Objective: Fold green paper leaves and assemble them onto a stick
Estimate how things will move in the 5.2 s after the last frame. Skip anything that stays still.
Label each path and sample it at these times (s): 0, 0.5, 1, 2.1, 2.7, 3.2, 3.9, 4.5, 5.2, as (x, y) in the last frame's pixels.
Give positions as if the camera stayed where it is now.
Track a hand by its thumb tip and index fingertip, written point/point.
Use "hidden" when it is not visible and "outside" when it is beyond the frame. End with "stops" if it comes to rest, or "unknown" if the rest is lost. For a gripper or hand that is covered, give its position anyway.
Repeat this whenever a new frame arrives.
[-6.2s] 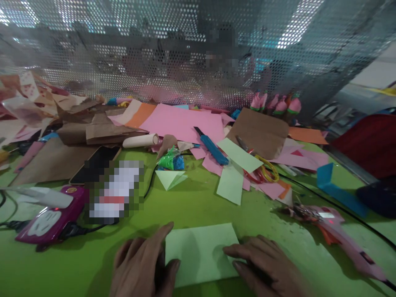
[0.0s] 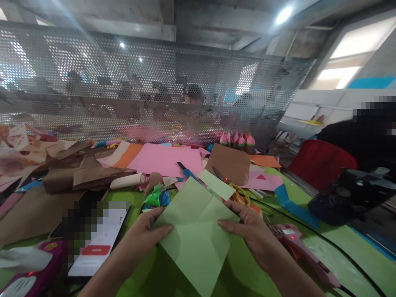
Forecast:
light green square paper sheet: (197, 231) (204, 241) (206, 255) (210, 254) (224, 243) (219, 244) (205, 227) (198, 231) (199, 231)
left hand: (178, 225)/(181, 215) (168, 235)/(177, 215) (195, 232)/(195, 243) (203, 237)/(191, 249) (194, 238)/(186, 252) (192, 225)/(193, 233) (194, 225)/(192, 231) (186, 218)/(184, 229) (187, 220)/(190, 226)
right hand: (219, 219)/(214, 207) (230, 221)/(225, 218) (228, 230)/(221, 232) (214, 221)/(215, 218) (238, 201)/(234, 200) (233, 206)/(231, 208) (217, 212)/(221, 218) (215, 216)/(214, 210) unknown

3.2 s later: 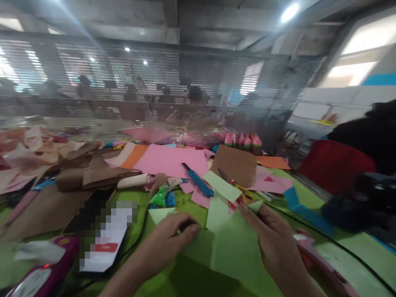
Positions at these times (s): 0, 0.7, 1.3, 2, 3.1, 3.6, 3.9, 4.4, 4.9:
light green square paper sheet: (226, 246) (211, 228) (204, 232) (205, 232) (216, 227) (217, 231) stops
left hand: (199, 226)/(199, 234) (200, 226)/(198, 232) (191, 219)/(190, 229) (192, 220)/(196, 227) (196, 223)/(197, 227) (195, 223)/(199, 227) (197, 224)/(202, 227) (193, 226)/(203, 220) (198, 225)/(204, 216)
right hand: (240, 208)/(238, 209) (224, 213)/(227, 220) (221, 217)/(220, 212) unknown

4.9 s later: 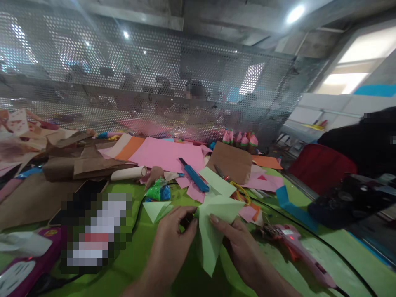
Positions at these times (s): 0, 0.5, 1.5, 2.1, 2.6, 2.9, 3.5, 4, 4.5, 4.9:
light green square paper sheet: (212, 227) (213, 223) (218, 221) (215, 233) (213, 227) (214, 224) (215, 219) (215, 220) (214, 214) (215, 223)
left hand: (193, 219)/(199, 211) (196, 221)/(202, 206) (195, 228)/(203, 209) (196, 216)/(200, 223) (189, 222)/(195, 217) (195, 223)/(198, 217) (187, 226)/(190, 220) (190, 223)/(195, 218) (198, 224)/(209, 212) (196, 216)/(200, 214)
right hand: (211, 216)/(205, 213) (214, 214)/(206, 209) (204, 223)/(202, 212) (206, 235)/(203, 228) (201, 228)/(198, 223) (204, 222)/(203, 224) (199, 232)/(198, 221) (204, 221)/(200, 225) (205, 220)/(204, 221) (213, 227)/(207, 222)

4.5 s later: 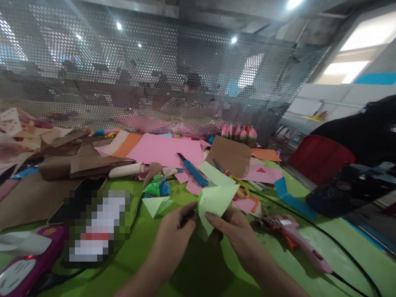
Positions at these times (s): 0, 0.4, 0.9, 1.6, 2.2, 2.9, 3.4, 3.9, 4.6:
light green square paper sheet: (213, 207) (214, 216) (215, 221) (211, 223) (214, 216) (215, 211) (217, 210) (219, 209) (218, 204)
left hand: (198, 218)/(208, 205) (195, 210)/(199, 208) (193, 212)/(198, 219) (192, 209)/(197, 211) (197, 216)/(201, 206) (193, 219)/(196, 213) (194, 218)/(200, 213) (193, 220)/(196, 216) (198, 219)/(196, 219)
right hand: (204, 213)/(203, 215) (212, 220)/(206, 215) (207, 219)/(206, 211) (203, 218)/(200, 215) (204, 212)/(202, 209) (207, 211)/(205, 205) (206, 212)/(204, 204) (203, 217)/(203, 206) (205, 218)/(205, 210)

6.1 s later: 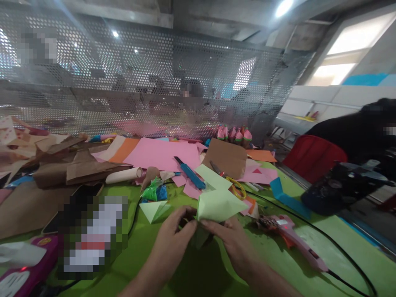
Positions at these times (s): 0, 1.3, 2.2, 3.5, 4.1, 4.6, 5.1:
light green square paper sheet: (215, 209) (213, 222) (214, 211) (212, 206) stops
left hand: (195, 222)/(200, 217) (191, 221)/(196, 219) (192, 227)/(196, 222) (194, 223)/(197, 215) (191, 222)/(196, 212) stops
right hand: (202, 220)/(200, 216) (200, 221)/(200, 218) (197, 220)/(198, 222) (197, 219)/(199, 221) (202, 214)/(205, 226) (201, 216)/(201, 222) (203, 213)/(206, 227)

